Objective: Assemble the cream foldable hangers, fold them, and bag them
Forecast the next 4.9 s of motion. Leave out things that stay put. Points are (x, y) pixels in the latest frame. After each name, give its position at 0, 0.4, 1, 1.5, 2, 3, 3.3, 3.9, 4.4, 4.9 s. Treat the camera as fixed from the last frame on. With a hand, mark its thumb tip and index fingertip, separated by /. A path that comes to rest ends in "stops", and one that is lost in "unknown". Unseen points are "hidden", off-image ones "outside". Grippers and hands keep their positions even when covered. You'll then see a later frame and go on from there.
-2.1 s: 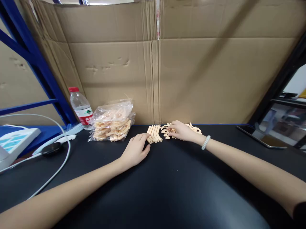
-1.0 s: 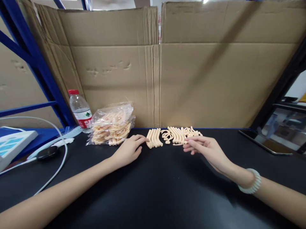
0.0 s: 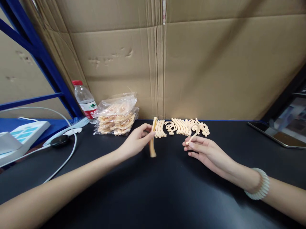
cream hanger hook: (192, 137) (193, 136) (191, 139) (192, 140) (187, 138) (172, 137) (173, 137) (170, 135) (170, 136) (171, 145)
cream curved hanger arm: (153, 137) (162, 144) (166, 152) (166, 153) (164, 150) (156, 146) (156, 146) (154, 143) (154, 143) (157, 147)
cream curved hanger arm: (175, 125) (175, 125) (175, 125) (175, 125) (175, 125) (175, 123) (175, 124) (192, 133) (185, 127) (187, 139)
left hand: (157, 133)/(156, 133) (166, 144)/(160, 142) (168, 154)/(166, 152) (171, 155)/(167, 152) (169, 143)/(160, 144) (178, 156)/(175, 156) (177, 156)/(175, 157) (176, 150)/(174, 151) (177, 151)/(174, 150) (179, 159)/(175, 157)
right hand: (189, 143)/(187, 142) (185, 149)/(184, 150) (185, 154)/(183, 154) (184, 152)/(184, 152) (182, 152)/(178, 151) (180, 130)/(175, 132) (176, 129)/(175, 130) (196, 124)/(194, 127) (187, 142)/(186, 138) (181, 154)/(179, 151)

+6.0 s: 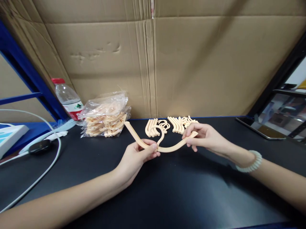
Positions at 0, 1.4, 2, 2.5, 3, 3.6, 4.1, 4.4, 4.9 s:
cream hanger hook: (161, 131) (174, 140) stops
cream curved hanger arm: (139, 141) (157, 153) stops
cream curved hanger arm: (178, 146) (183, 152) (192, 149) stops
left hand: (159, 145)/(157, 147) (149, 152)/(151, 153) (149, 152)/(151, 153) (148, 138)/(149, 137) (147, 127)/(145, 125) (148, 125)/(146, 124) (148, 126)/(146, 124) (147, 125)/(146, 124) (146, 124)/(146, 121)
right hand: (185, 143)/(187, 140) (201, 164)/(178, 162) (193, 169)/(172, 168) outside outside (168, 122)/(163, 124) (160, 128)/(159, 128) (165, 118)/(161, 120) (161, 125)/(163, 124)

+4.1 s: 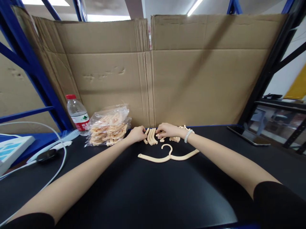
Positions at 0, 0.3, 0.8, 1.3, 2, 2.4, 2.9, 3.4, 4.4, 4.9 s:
cream hanger hook: (162, 133) (161, 130) (161, 132) (162, 128) (174, 138) (180, 145) (177, 146) (174, 145) (174, 145) (172, 147)
cream curved hanger arm: (146, 135) (145, 134) (143, 132) (147, 135) (149, 148) (150, 152) (149, 155) (150, 157) (151, 159) (151, 155)
left hand: (148, 134)/(146, 133) (147, 134)/(145, 133) (146, 132)/(146, 131) (151, 132)/(151, 132) (162, 155)/(153, 146) (163, 161)/(156, 155) (164, 161)/(160, 159) (163, 163)/(162, 161) (167, 165)/(162, 163) (169, 164)/(160, 160)
right hand: (158, 137)/(157, 137) (163, 128)/(159, 129) (159, 134)/(161, 133) (162, 128)/(161, 129) (176, 139)/(172, 136) (174, 152)/(173, 144) (171, 157)/(172, 157) (170, 159)/(170, 160) (169, 160)/(170, 161) (168, 161)/(165, 164)

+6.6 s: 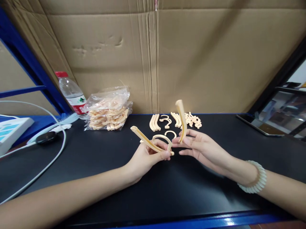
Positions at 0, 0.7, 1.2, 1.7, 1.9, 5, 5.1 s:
cream hanger hook: (166, 139) (166, 147) (168, 139) (163, 128) (176, 127) (177, 132) (177, 132)
cream curved hanger arm: (150, 144) (151, 147) (149, 144) (147, 136) (150, 137) (160, 147) (160, 147)
cream curved hanger arm: (183, 122) (184, 135) (181, 135) (186, 141) (190, 146) (193, 147) (193, 147)
left hand: (173, 154)/(169, 152) (175, 159)/(173, 156) (174, 154)/(168, 152) (169, 145)/(160, 144) (160, 136)/(151, 135) (150, 135)/(153, 135) (150, 135)/(153, 135)
right hand: (182, 138)/(180, 135) (175, 153)/(172, 149) (175, 153)/(176, 150) (190, 140)/(188, 133) (200, 145)/(199, 141) unknown

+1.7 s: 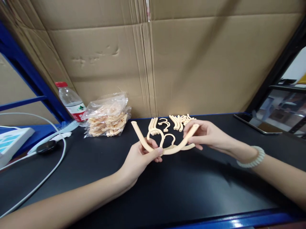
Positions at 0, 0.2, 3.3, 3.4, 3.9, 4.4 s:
cream hanger hook: (161, 133) (173, 131) (175, 135) stops
cream curved hanger arm: (144, 142) (146, 143) (158, 152) stops
cream curved hanger arm: (182, 144) (187, 149) (190, 150) stops
left hand: (166, 149)/(158, 149) (157, 141)/(149, 140) (148, 140)/(151, 139) (148, 140)/(151, 140) (147, 141)/(151, 140) (147, 130)/(148, 130)
right hand: (186, 144)/(185, 137) (197, 148)/(196, 144) unknown

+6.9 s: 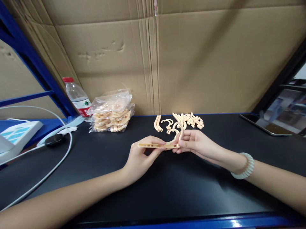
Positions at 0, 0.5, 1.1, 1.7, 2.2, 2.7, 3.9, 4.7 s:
cream hanger hook: (182, 130) (184, 130) (181, 130) (168, 131) (171, 131) (169, 132) (169, 137) (167, 145)
cream curved hanger arm: (158, 146) (157, 145) (158, 142) (153, 141) (151, 143) (148, 145) (149, 145) (151, 147)
cream curved hanger arm: (178, 119) (178, 119) (178, 119) (178, 120) (178, 119) (192, 121) (184, 128) (186, 136)
left hand: (163, 147)/(165, 146) (164, 147)/(166, 148) (164, 139)/(162, 141) (172, 149)/(167, 147) (171, 149)/(170, 146) (173, 150)/(171, 148) (174, 152)/(170, 150) (176, 158)/(174, 157)
right hand: (176, 144)/(176, 143) (175, 144)/(178, 143) (173, 146)/(174, 147) (178, 124)/(176, 124) (175, 121)/(175, 123) (203, 107)/(200, 112) (179, 143)/(177, 141) (176, 152)/(174, 148)

